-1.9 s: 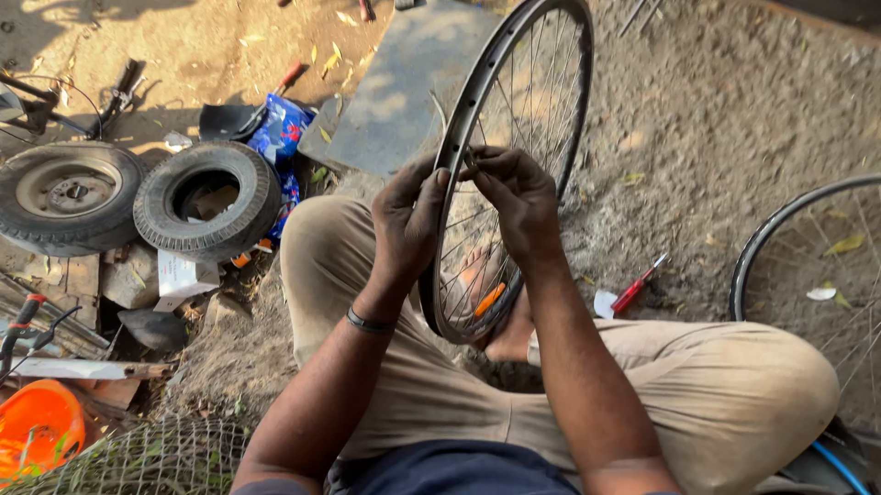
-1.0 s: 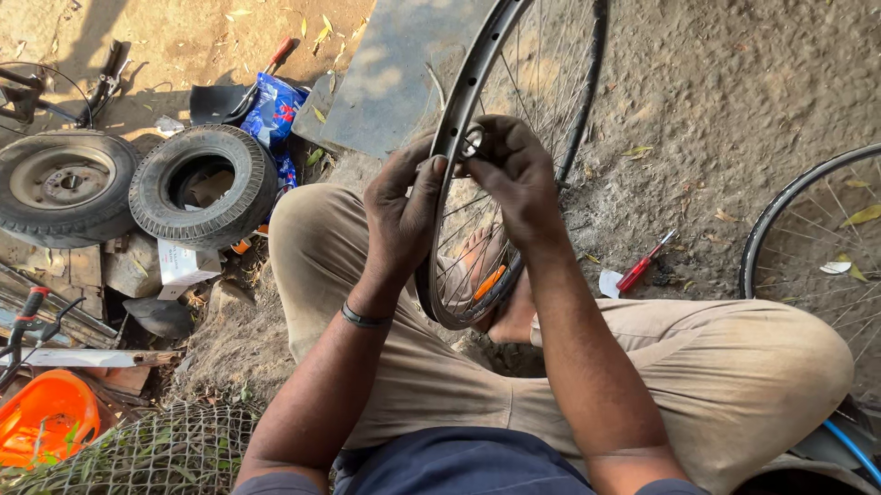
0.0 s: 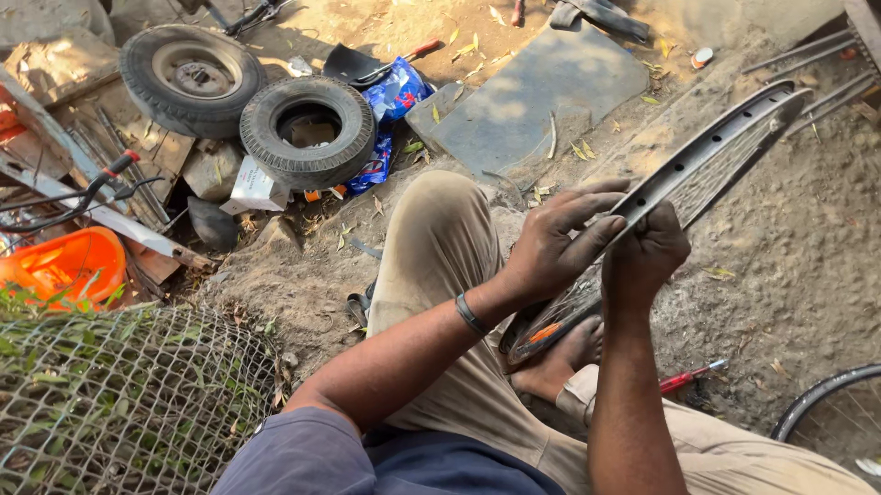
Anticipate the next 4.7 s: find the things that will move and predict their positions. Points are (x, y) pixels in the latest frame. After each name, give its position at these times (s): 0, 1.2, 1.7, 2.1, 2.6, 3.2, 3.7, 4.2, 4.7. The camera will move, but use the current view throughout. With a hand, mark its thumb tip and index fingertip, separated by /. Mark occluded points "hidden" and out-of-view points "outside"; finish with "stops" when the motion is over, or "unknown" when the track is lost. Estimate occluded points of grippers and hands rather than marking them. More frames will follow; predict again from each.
tireless black bicycle wheel rim with spokes: (650, 223) (657, 212) (657, 229) (654, 229) (664, 236) (652, 223) (655, 233) (658, 241) (647, 232)
small round metal spoke wrench: hidden (636, 213) (626, 213) (618, 214) (628, 221) (614, 215) (625, 216) (626, 211) (627, 205)
left hand: (616, 220)/(623, 192) (597, 214)/(607, 182) (603, 230)/(613, 194) (593, 213)/(604, 186) (597, 223)/(608, 188) (591, 215)/(602, 183) (602, 222)/(613, 188) (608, 237)/(615, 200) (598, 214)/(617, 180)
right hand: (626, 200)/(628, 211) (651, 225)/(651, 204) (600, 215)/(616, 207) (602, 217)/(631, 215) (625, 231)/(635, 204) (597, 220)/(632, 213) (622, 228)/(633, 190) (617, 216)/(638, 220) (605, 215)/(622, 215)

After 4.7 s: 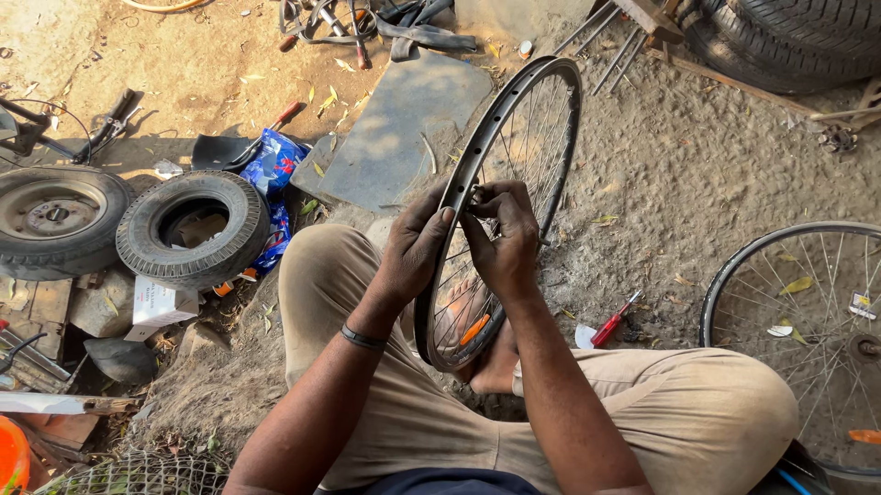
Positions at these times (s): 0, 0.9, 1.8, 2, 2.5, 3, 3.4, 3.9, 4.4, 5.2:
tireless black bicycle wheel rim with spokes: (500, 213) (502, 226) (501, 228) (503, 228) (509, 228) (500, 226) (498, 229) (494, 229) (503, 235) (494, 233)
small round metal spoke wrench: (476, 197) (489, 202) (476, 211) (485, 212) (506, 213) (472, 211) (467, 209) (465, 214) stops
left hand: (452, 213)/(459, 178) (462, 210)/(468, 197) (460, 209)/(468, 189) (465, 213)/(474, 198) (472, 231)/(476, 244) (454, 208)/(456, 199) (450, 212)/(449, 196) (443, 216)/(438, 194) (463, 228)/(442, 197) (448, 221)/(437, 185)
right hand: (463, 211)/(476, 207) (465, 204)/(486, 211) (473, 215)/(482, 207) (474, 220)/(478, 217) (519, 200)/(514, 193) (475, 203)/(477, 195) (476, 198)/(459, 195) (473, 215)/(465, 208) (465, 230)/(465, 191) (473, 225)/(478, 219)

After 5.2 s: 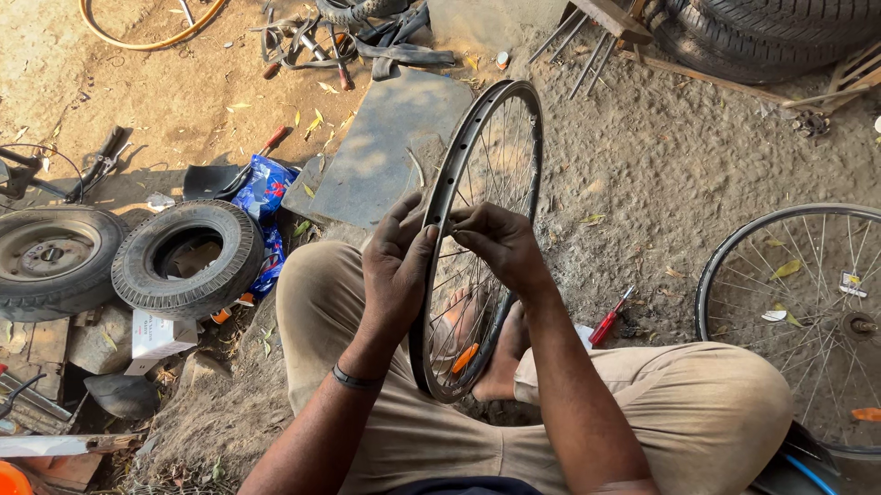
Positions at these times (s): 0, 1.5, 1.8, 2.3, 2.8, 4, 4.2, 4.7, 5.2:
small round metal spoke wrench: (453, 224) (446, 215) (449, 222) (467, 224) (476, 222) (459, 244) (452, 228) (441, 234) (445, 234)
left hand: (432, 230)/(419, 197) (424, 221)/(430, 197) (429, 226)/(434, 209) (436, 221)/(443, 215) (454, 219)/(455, 238) (445, 245)/(444, 230) (432, 238)/(433, 222) (421, 244)/(422, 226) (430, 245)/(430, 225)
right hand: (457, 232)/(461, 227) (433, 231)/(442, 228) (437, 230)/(444, 226) (459, 235)/(473, 235) (482, 232)/(481, 208) (457, 226)/(445, 216) (447, 250)/(455, 220) (452, 235)/(438, 219) (458, 231)/(438, 226)

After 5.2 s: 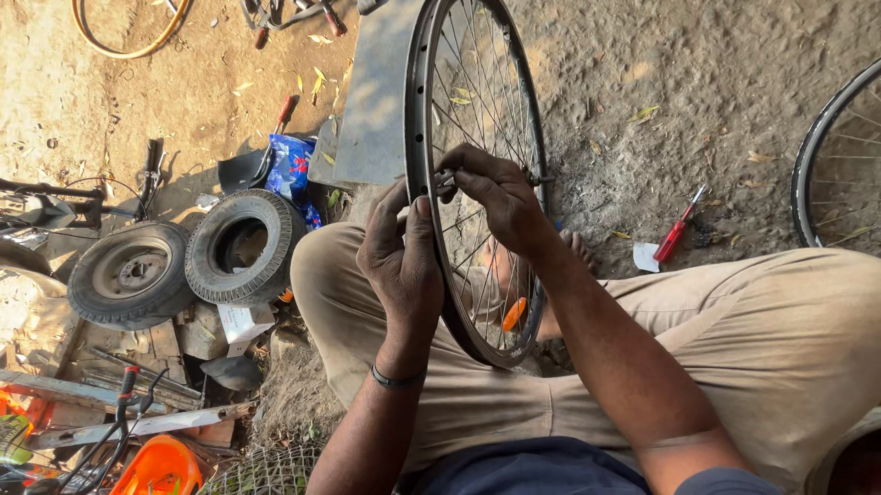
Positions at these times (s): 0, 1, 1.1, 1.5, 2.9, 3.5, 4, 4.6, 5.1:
tireless black bicycle wheel rim with spokes: (478, 175) (483, 177) (482, 175) (488, 164) (500, 168) (502, 170) (489, 165) (485, 167) (468, 146)
small round metal spoke wrench: (445, 183) (451, 186) (450, 192) (461, 174) (463, 152) (481, 174) (454, 169) (480, 156) hidden
left hand: (422, 203)/(418, 179) (422, 208)/(420, 185) (423, 210)/(420, 187) (435, 194)/(429, 170) (434, 178)/(435, 153) (439, 197)/(450, 182) (425, 168)/(426, 143) (446, 170)/(414, 142) (438, 157)/(427, 135)
right hand: (457, 176)/(435, 175) (428, 212)/(432, 169) (424, 212)/(431, 172) (440, 184)/(471, 164) (456, 173)/(466, 159) (481, 191)/(479, 163) (463, 175)/(449, 163) (492, 140)/(497, 140) (472, 134)/(485, 140)

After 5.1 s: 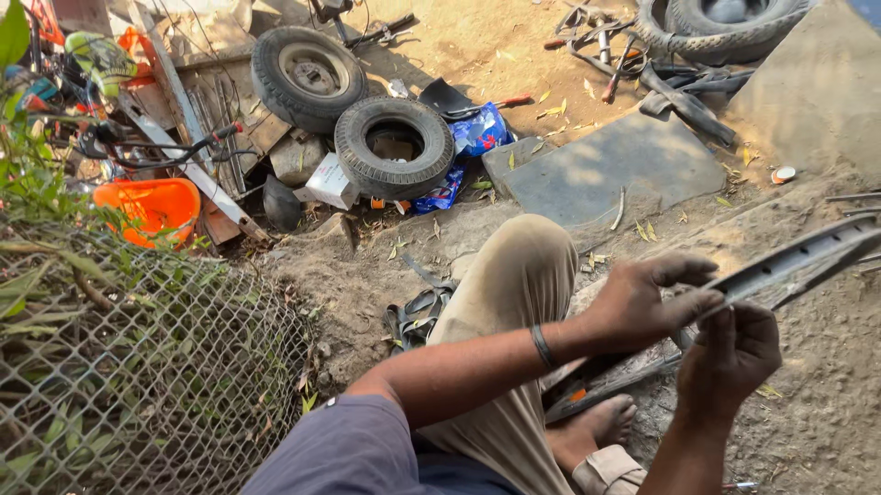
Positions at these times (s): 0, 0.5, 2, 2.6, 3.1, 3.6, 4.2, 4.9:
tireless black bicycle wheel rim with spokes: (723, 313) (739, 339) (714, 323) (711, 325) (715, 335) (714, 336) (728, 342) (715, 340)
left hand: (714, 304)/(710, 278) (748, 336)/(728, 340) (697, 287)/(690, 293) (693, 290)/(677, 279) (689, 300)/(684, 275) (684, 302)/(677, 277) (706, 314)/(711, 281) (686, 301)/(678, 289)
right hand: (725, 307)/(722, 318) (780, 327)/(778, 330) (687, 328)/(697, 316) (668, 304)/(697, 313) (685, 332)/(697, 324) (668, 325)/(684, 328) (696, 308)/(709, 312) (657, 313)/(698, 310)

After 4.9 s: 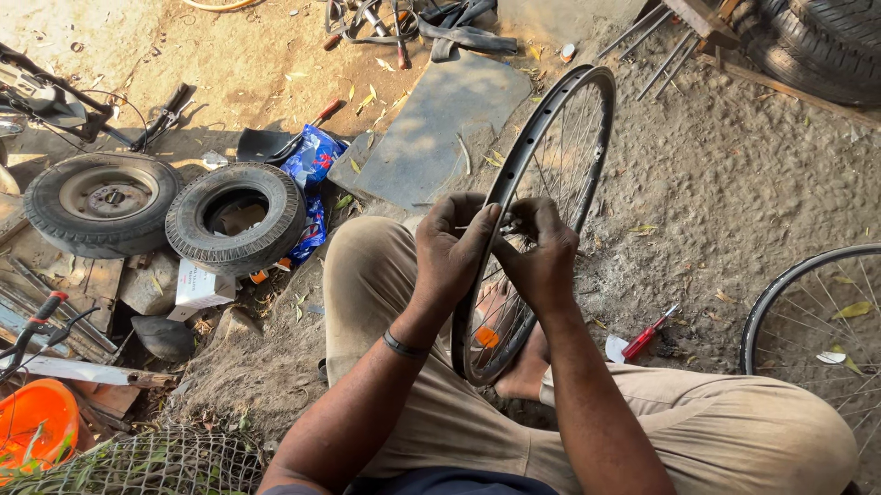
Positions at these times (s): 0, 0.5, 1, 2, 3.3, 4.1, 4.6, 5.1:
small round metal spoke wrench: (507, 224) (523, 225) (541, 216) (487, 219) (533, 232) (512, 230) hidden hidden
left hand: (492, 211)/(487, 203) (487, 221)/(490, 219) (508, 202)/(507, 230) (477, 205)/(471, 189) (521, 220)/(500, 197) (494, 216)/(470, 191) (512, 217)/(487, 172) (510, 224)/(472, 182)
right hand: (488, 231)/(513, 210) (501, 235)/(520, 196) (535, 231)/(541, 198) (491, 234)/(497, 229) (516, 221)/(539, 232) (499, 232)/(517, 226) (509, 220)/(538, 202) (506, 215)/(532, 232)

